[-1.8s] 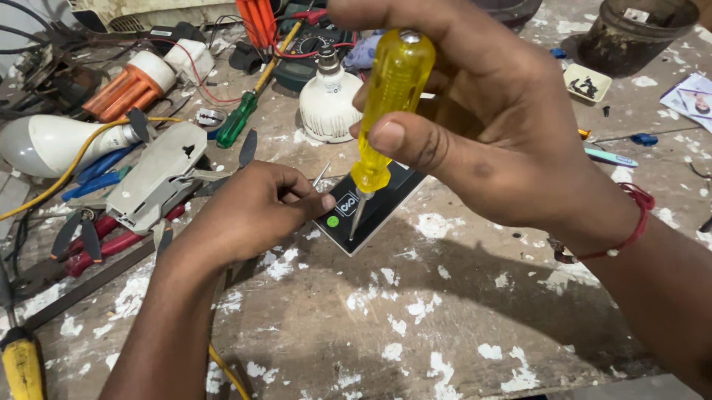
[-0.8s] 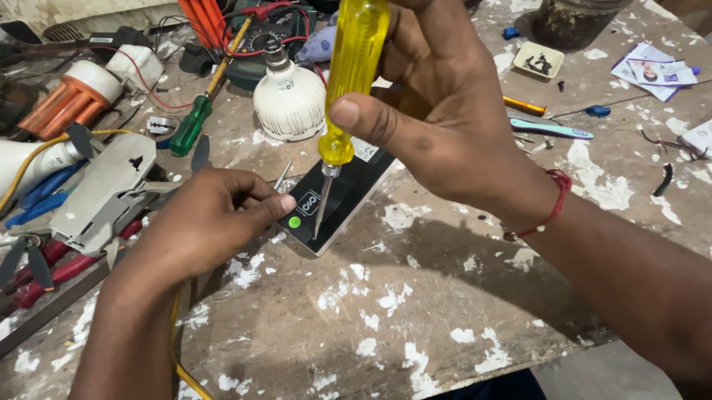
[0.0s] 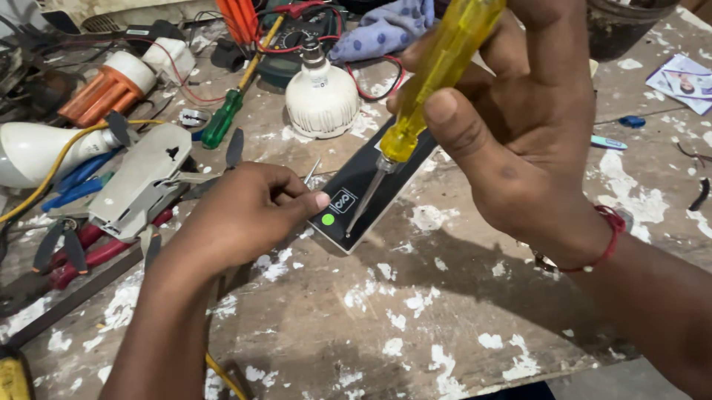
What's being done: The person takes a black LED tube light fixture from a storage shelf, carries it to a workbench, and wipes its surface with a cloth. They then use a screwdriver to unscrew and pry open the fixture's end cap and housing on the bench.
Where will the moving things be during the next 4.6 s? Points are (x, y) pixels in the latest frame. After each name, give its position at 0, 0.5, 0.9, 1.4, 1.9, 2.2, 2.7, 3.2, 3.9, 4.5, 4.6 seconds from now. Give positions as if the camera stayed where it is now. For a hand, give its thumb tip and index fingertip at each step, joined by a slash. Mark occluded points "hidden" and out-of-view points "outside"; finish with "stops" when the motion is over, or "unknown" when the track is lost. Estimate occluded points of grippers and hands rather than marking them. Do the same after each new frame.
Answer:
yellow-handled screwdriver: (418, 109) (417, 121) (397, 123) (408, 118) (411, 130) (409, 133) (421, 124) (418, 124) (420, 123) (432, 126) (430, 126)
right hand: (433, 107)/outside (406, 134)/(470, 3) (387, 144)/outside (411, 123)/outside (386, 145)/(433, 24) (409, 139)/(424, 13) (421, 107)/(406, 18) (444, 108)/(448, 28) (429, 93)/(451, 42) (427, 111)/(483, 48) (419, 117)/(472, 48)

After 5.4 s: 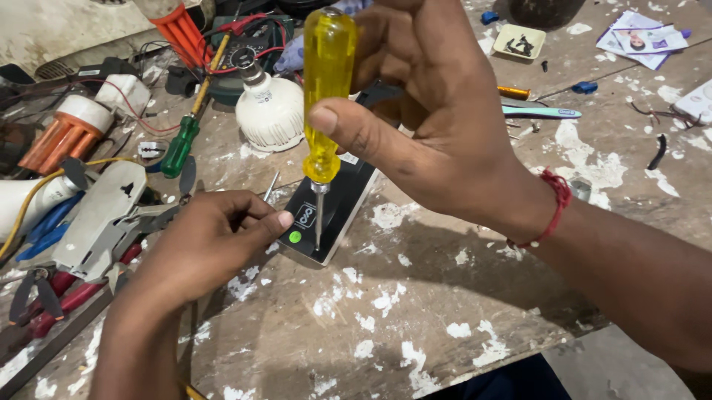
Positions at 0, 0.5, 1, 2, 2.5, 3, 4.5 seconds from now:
yellow-handled screwdriver: (325, 129) (323, 132) (335, 136) (328, 134) (337, 141) (338, 127) (311, 141)
right hand: (321, 115)/(340, 5) (343, 125)/(342, 22) (341, 135)/(354, 39) (341, 137)/(306, 51) (335, 143)/(320, 29) (333, 129)/outside (302, 150)/(308, 24)

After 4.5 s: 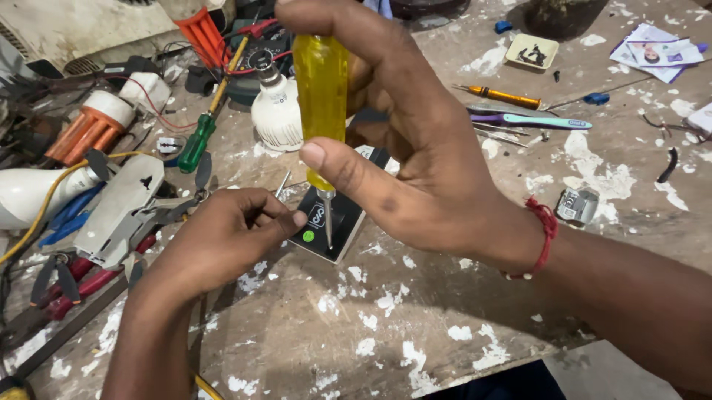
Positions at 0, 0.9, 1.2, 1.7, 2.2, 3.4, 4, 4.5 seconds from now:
yellow-handled screwdriver: (324, 142) (327, 146) (336, 144) (330, 154) (335, 155) (343, 136) (336, 161) (352, 115)
right hand: (314, 151)/(326, 35) (331, 145)/(338, 26) (320, 154)/(340, 43) (343, 152)/(308, 52) (346, 144)/(303, 57) (337, 114)/(326, 22) (339, 144)/(307, 58) (380, 82)/outside

